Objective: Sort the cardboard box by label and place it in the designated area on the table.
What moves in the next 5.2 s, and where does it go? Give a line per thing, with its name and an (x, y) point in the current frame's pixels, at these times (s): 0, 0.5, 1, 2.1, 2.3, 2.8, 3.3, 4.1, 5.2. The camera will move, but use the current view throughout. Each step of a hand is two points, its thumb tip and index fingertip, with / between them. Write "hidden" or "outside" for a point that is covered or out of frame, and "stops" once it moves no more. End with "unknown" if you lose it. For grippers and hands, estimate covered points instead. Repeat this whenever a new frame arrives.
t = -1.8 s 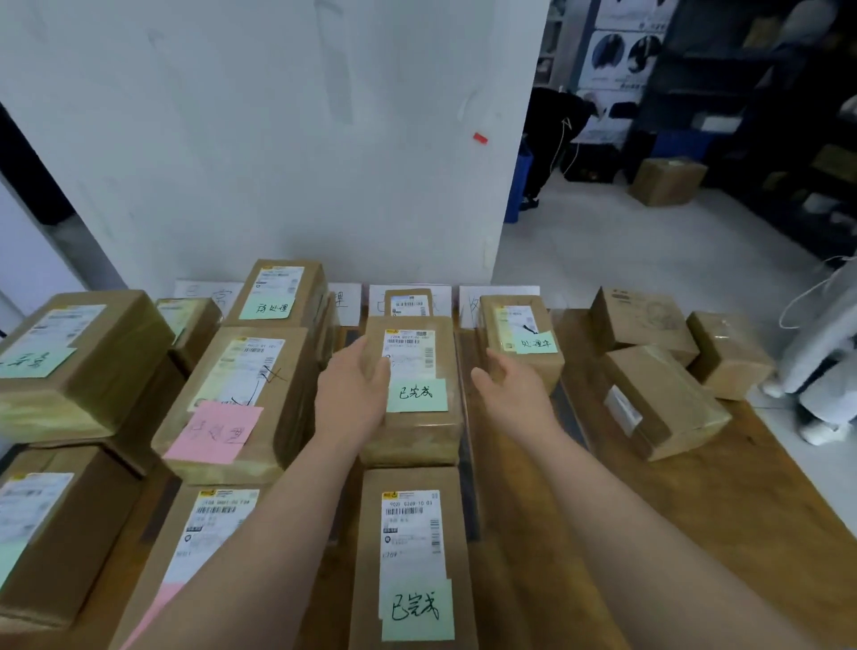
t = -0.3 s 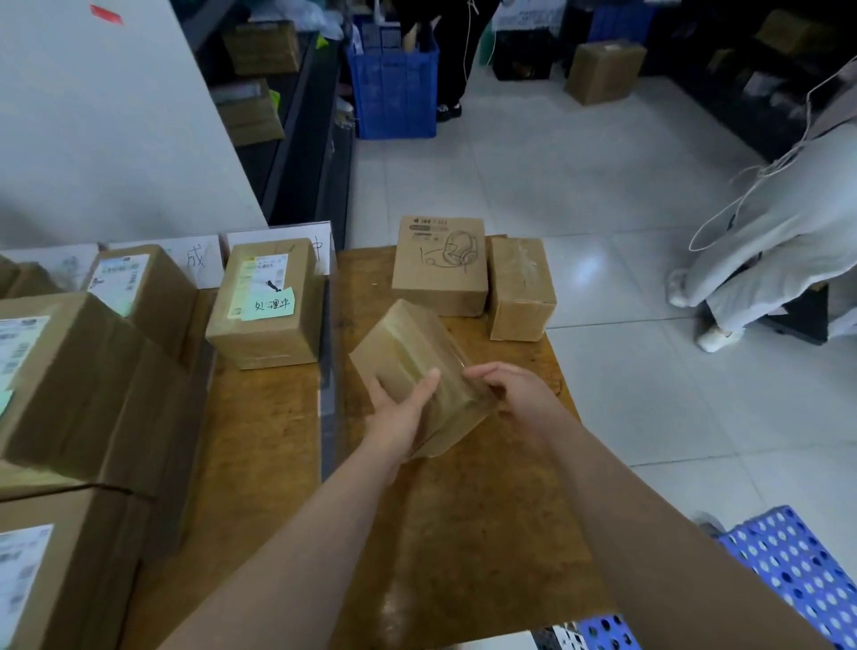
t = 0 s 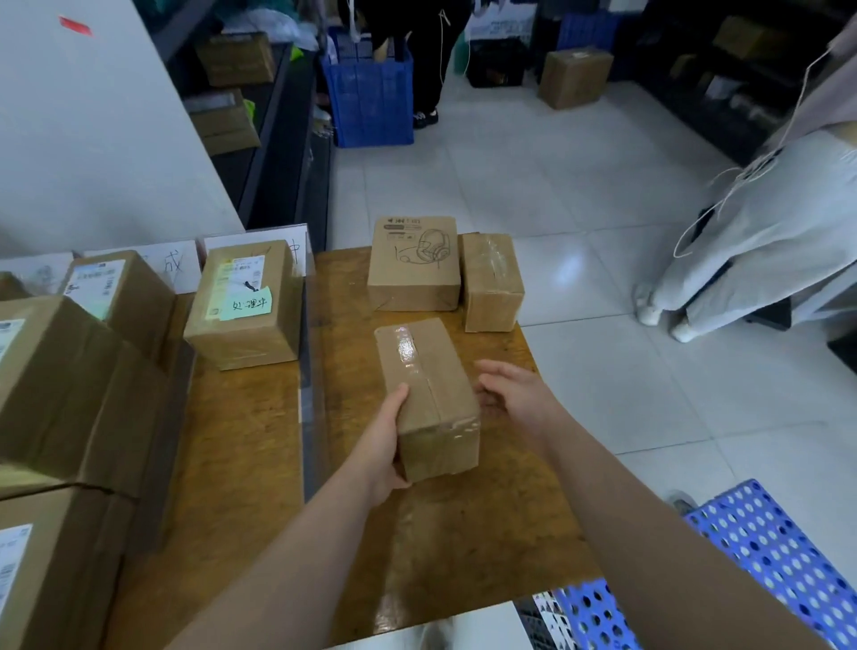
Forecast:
taped cardboard box with green note: (427, 398) (441, 387) (440, 374) (197, 395) (197, 403) (223, 405) (236, 389) (228, 391) (228, 391)
small narrow cardboard box with green note: (491, 280) (491, 280) (491, 280) (491, 280) (491, 280) (491, 280) (491, 280) (491, 280) (490, 310)
left hand: (410, 381)/(420, 402) (392, 407)/(412, 403) (426, 404)/(383, 361) (111, 397)/(121, 386) (139, 405)/(132, 367) (176, 393)/(192, 380) (189, 379)/(189, 360) (262, 311)/(258, 288) (515, 305)/(464, 321)
right hand: (481, 378)/(470, 370) (466, 402)/(469, 387) (463, 378)/(469, 352) (247, 354)/(278, 362) (245, 386)/(281, 374) (273, 390)/(295, 384) (279, 384)/(304, 367) (372, 305)/(406, 290) (529, 313)/(516, 315)

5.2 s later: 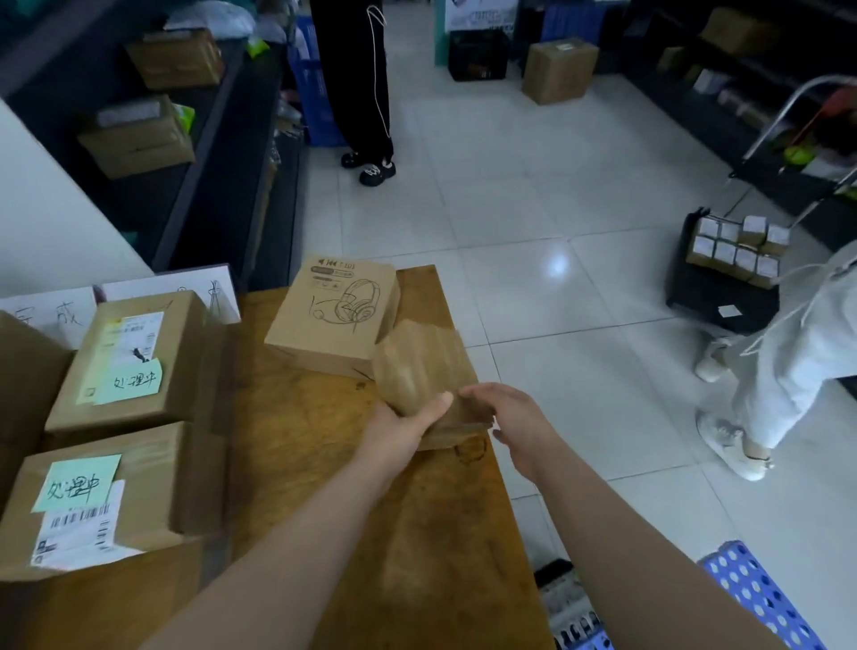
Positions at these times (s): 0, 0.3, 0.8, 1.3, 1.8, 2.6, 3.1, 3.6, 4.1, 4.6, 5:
small narrow cardboard box with green note: (428, 381) (425, 409) (392, 429) (162, 497) outside outside outside stops
cardboard box with headset drawing: (335, 315) (335, 315) (335, 315) (335, 315) (335, 315) (335, 315) (335, 315) (333, 319) (349, 317) (369, 378) (336, 414)
left hand: (450, 388)/(401, 392) (382, 415)/(409, 430) (349, 435)/(334, 412) (45, 546)/(126, 483) outside outside outside (263, 335)/(257, 320) (313, 321)/(289, 313) (326, 363)/(363, 375) (279, 436)/(278, 433)
right hand: (473, 388)/(456, 392) (468, 402)/(466, 391) (418, 414)/(413, 403) (200, 466)/(220, 450) outside outside/(143, 608) (204, 513)/(255, 461) (384, 351)/(402, 338) (380, 333)/(380, 323) (381, 364)/(381, 349) (392, 434)/(388, 411)

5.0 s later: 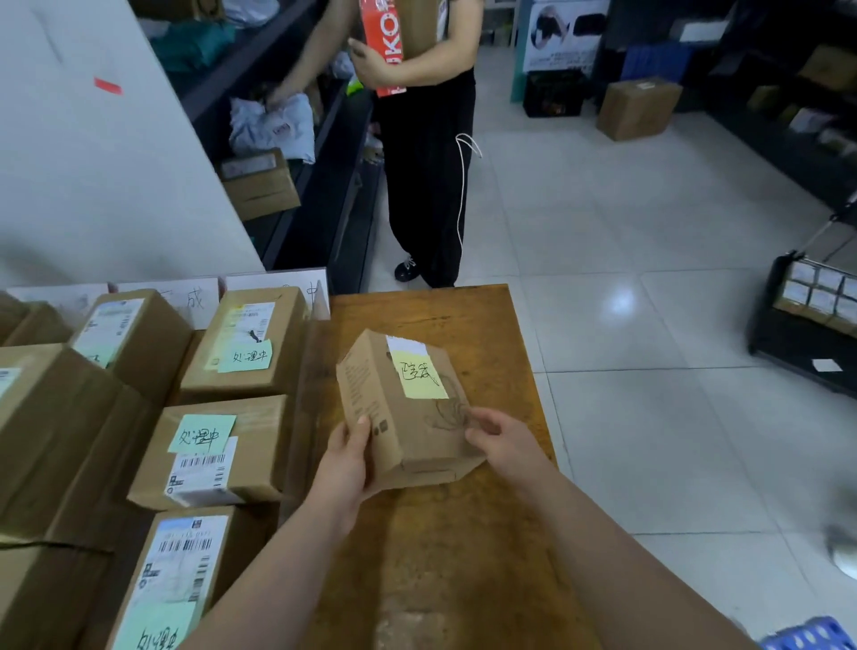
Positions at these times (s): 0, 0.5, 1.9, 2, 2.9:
cardboard box with headset drawing: (408, 409) (411, 381) outside outside (65, 560)
left hand: (368, 416)/(363, 415) (387, 403)/(342, 378) outside outside outside
right hand: (465, 429)/(462, 409) (466, 387)/(474, 384) outside outside outside

